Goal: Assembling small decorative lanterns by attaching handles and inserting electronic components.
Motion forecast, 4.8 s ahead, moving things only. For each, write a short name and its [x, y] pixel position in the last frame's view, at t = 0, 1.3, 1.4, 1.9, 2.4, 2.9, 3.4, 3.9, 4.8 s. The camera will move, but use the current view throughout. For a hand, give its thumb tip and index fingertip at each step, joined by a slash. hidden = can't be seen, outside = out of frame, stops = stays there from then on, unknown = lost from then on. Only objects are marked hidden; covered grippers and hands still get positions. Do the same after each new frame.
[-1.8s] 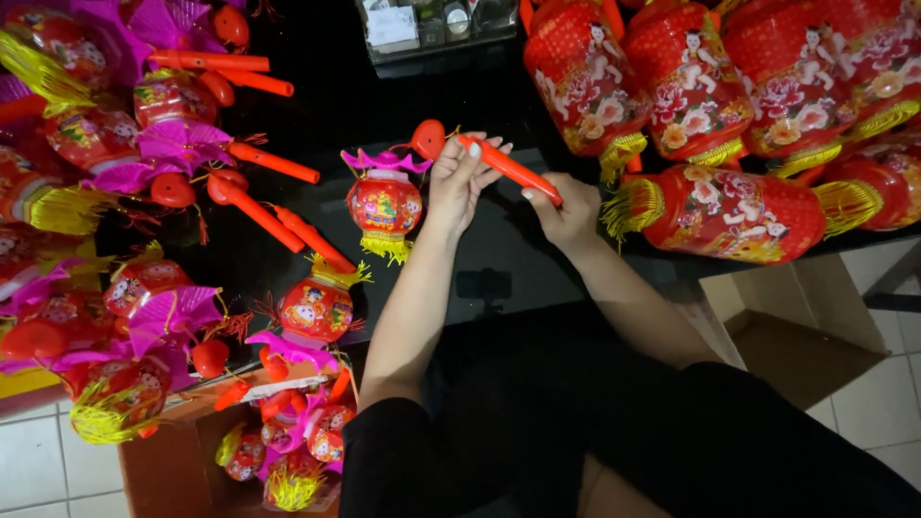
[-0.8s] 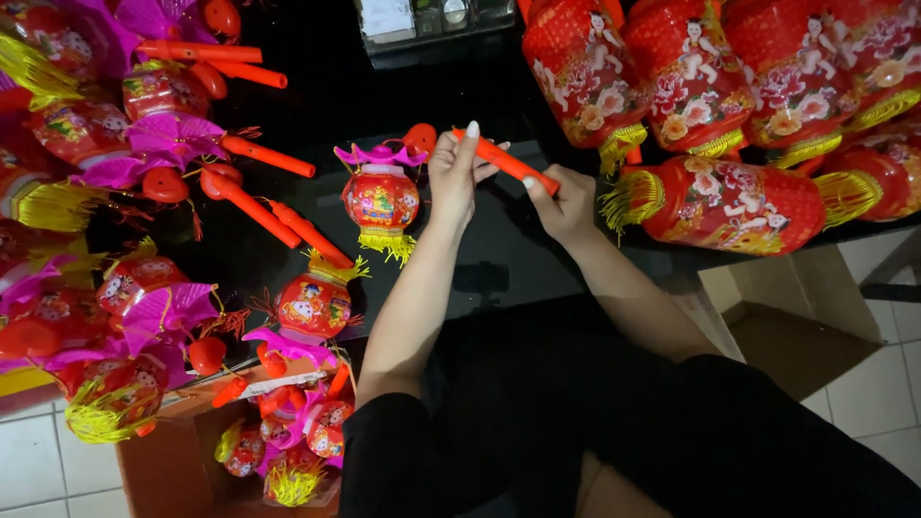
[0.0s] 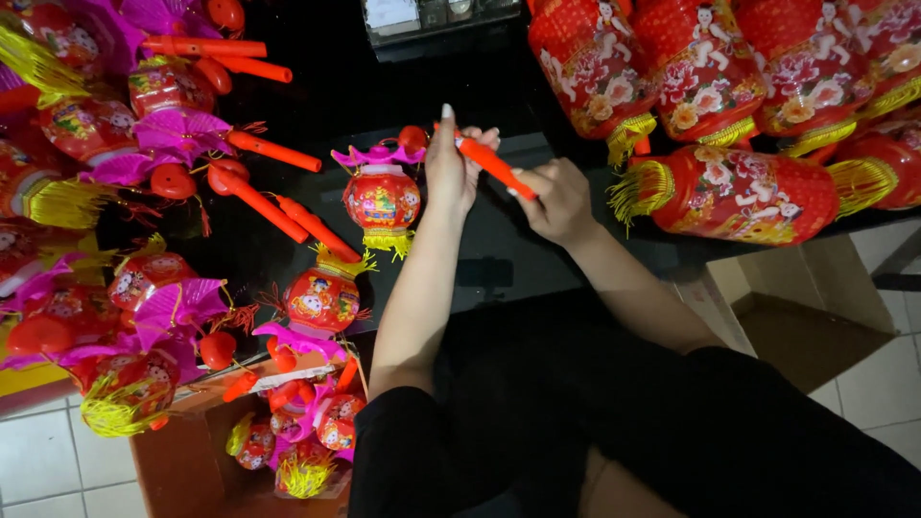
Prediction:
red tube lantern handle: [497, 167] [477, 144] [476, 146] [501, 116] [532, 155] [498, 161] [508, 154] stops
blue and white AA battery: hidden [487, 164] [486, 166] [509, 137] [511, 128] [515, 118] stops
left hand: [447, 110]/[461, 127] [456, 120]/[480, 108] [455, 120]/[480, 105] [457, 122]/[470, 118] [465, 117]/[476, 112] [462, 124]/[469, 114] [473, 128]/[471, 110] [472, 127]/[473, 106] [477, 136]/[477, 110]
right hand: [514, 190]/[514, 174] [474, 165]/[476, 119] [475, 171]/[474, 126] [497, 131]/[506, 105] [525, 172]/[531, 159] [506, 173]/[516, 171] [505, 171]/[520, 150] [509, 166]/[517, 155] [507, 172]/[507, 167]

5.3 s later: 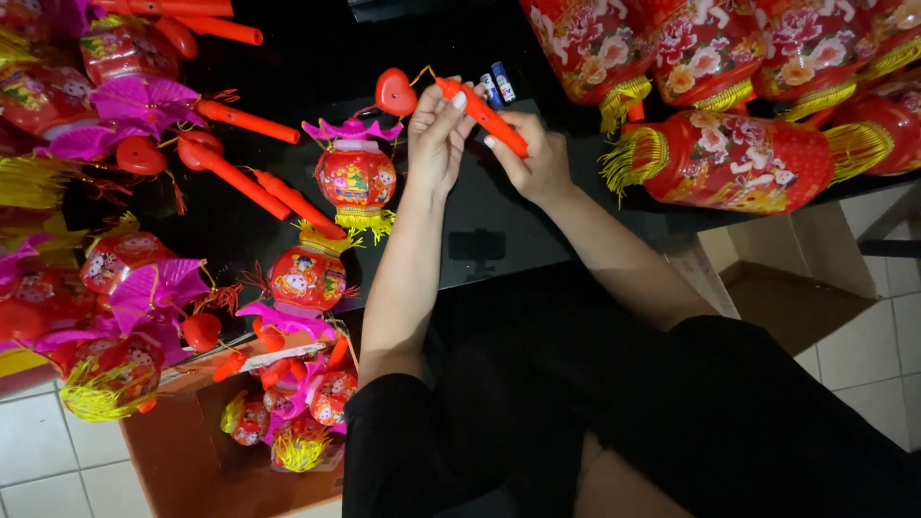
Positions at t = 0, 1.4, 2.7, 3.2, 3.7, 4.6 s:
small red lantern with magenta roof: [355, 176] [355, 176] [355, 176] [355, 176] [355, 176] [379, 158]
red tube lantern handle: [492, 122] [497, 122] [500, 123] [498, 122] [489, 116] [512, 122]
left hand: [460, 101]/[457, 83] [471, 112]/[465, 85] [472, 111]/[468, 81] [473, 111]/[469, 80] [476, 113]/[469, 81] [508, 195]/[511, 148]
right hand: [494, 142]/[501, 117] [492, 139]/[501, 124] [492, 140]/[504, 119] [495, 138]/[504, 120] [500, 129]/[500, 120] [529, 138]/[510, 131]

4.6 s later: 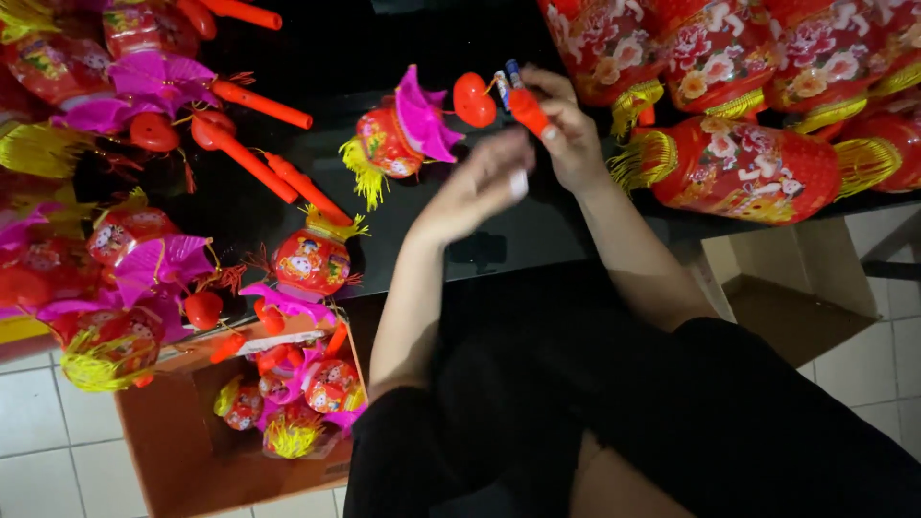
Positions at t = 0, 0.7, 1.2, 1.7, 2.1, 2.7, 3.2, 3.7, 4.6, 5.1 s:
small red lantern with magenta roof: [396, 138] [474, 130] [474, 134] [491, 136] [495, 155] [428, 244] [220, 458] [239, 389] [245, 382] [234, 382]
red tube lantern handle: [530, 112] [578, 86] [541, 116] [535, 98] [528, 104] [430, 162] [172, 388] hidden hidden hidden
small red lantern with magenta roof: [311, 263] [311, 263] [311, 263] [311, 263] [311, 263] [311, 263] [289, 300] [314, 363] [318, 246] [314, 233]
left hand: [521, 185]/[526, 139] [476, 158]/[452, 109] [474, 164]/[453, 113] [510, 193]/[477, 143] [508, 214]/[458, 142] [417, 264]/[406, 216] [314, 356]/[302, 311] [230, 419]/[229, 368] [271, 385]/[225, 395] [335, 312]/[279, 298]
right hand: [545, 129]/[526, 122] [600, 73]/[548, 43] [548, 116]/[523, 123] [560, 164]/[551, 132] [550, 153]/[550, 126] [441, 197]/[436, 193] [327, 261]/[296, 234] [305, 291]/[290, 275] [344, 273]/[309, 203] [359, 235]/[325, 179]

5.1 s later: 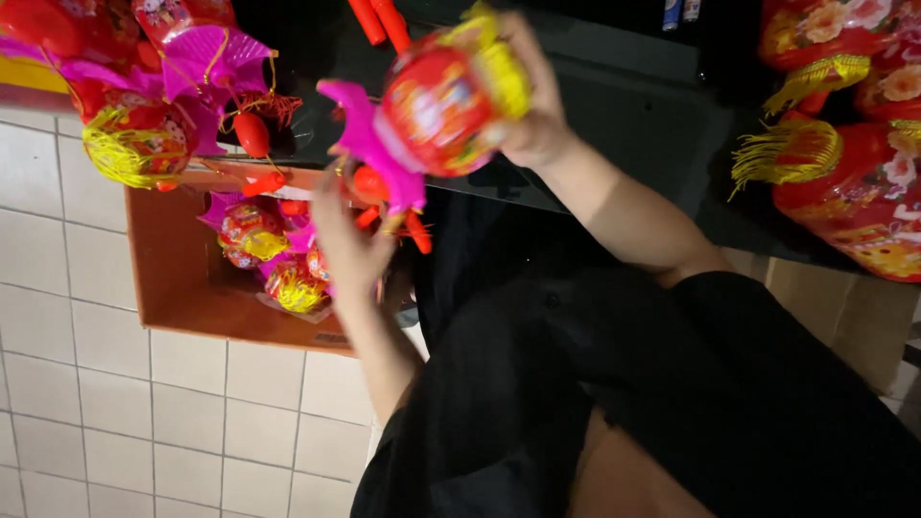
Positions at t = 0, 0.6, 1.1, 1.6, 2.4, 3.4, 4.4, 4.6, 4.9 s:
small red lantern with magenta roof: [436, 109] outside outside outside outside outside outside stops
red tube lantern handle: [416, 230] [530, 79] [538, 58] [519, 48] [538, 67] [544, 59] [518, 61] [510, 56] [532, 65]
left hand: [400, 205]/[345, 167] outside outside outside outside outside outside outside [586, 18]/outside
right hand: [487, 133]/[472, 45] outside outside [634, 61]/[608, 75] [580, 39]/[595, 53] [616, 62]/[573, 69] [617, 23]/outside [623, 19]/outside [629, 18]/outside

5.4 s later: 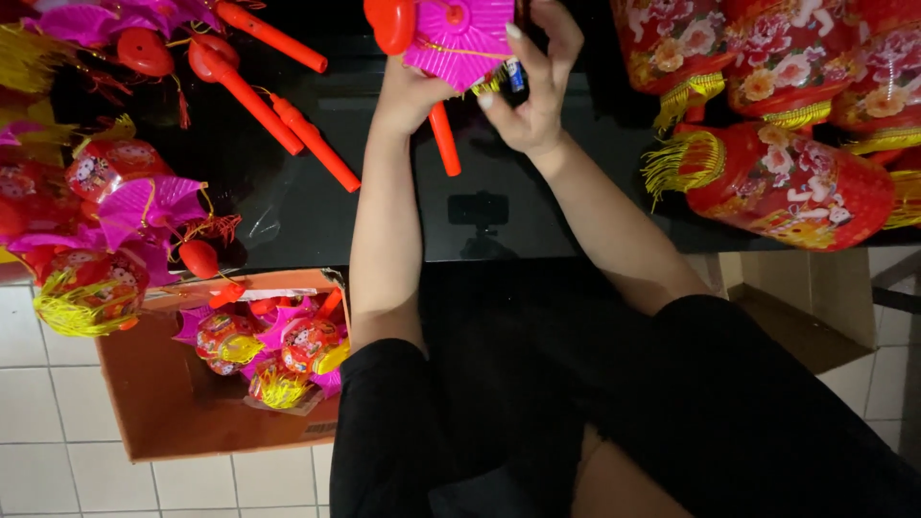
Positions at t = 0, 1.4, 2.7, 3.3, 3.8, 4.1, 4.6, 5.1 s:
small red lantern with magenta roof: [463, 40] [451, 50] [504, 212] [434, 125] [402, 110] [424, 87] [393, 61] [393, 61]
red tube lantern handle: [443, 134] [444, 147] [599, 87] [530, 74] [533, 71] [529, 69] [539, 85] [502, 80]
left hand: [473, 79]/[454, 42] [446, 60]/[425, 13] [470, 205]/[433, 61] [441, 108]/[398, 78] [403, 98]/[334, 89] [480, 130]/[450, 118] [504, 55]/[504, 24] [480, 59]/[469, 61]
right hand: [488, 91]/[510, 32] [503, 58]/[520, 15] [615, 66]/[572, 74] [542, 44]/[509, 61] [543, 42]/[510, 57] [539, 42]/[510, 62] [531, 66]/[514, 73] [490, 100]/[507, 92]

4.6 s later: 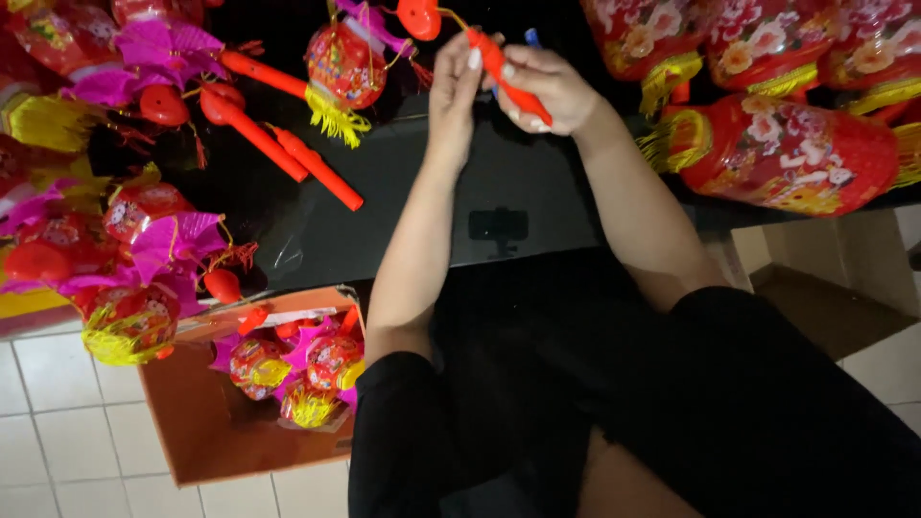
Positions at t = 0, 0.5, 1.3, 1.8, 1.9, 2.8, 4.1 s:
red tube lantern handle: [514, 86] [480, 86] [475, 75] [472, 75] [470, 73] [470, 78] [452, 105]
left hand: [477, 63]/[474, 34] [456, 69]/[445, 73] [414, 52]/[419, 70] [411, 49]/[414, 69] [407, 49]/[412, 69] [410, 60]/[421, 43] [448, 68]/[444, 73]
right hand: [503, 70]/[488, 78] [471, 107]/[487, 97] [484, 80]/[482, 56] [481, 79]/[493, 78] [477, 84]/[486, 65] [485, 76]/[477, 53] [499, 57]/[487, 34]

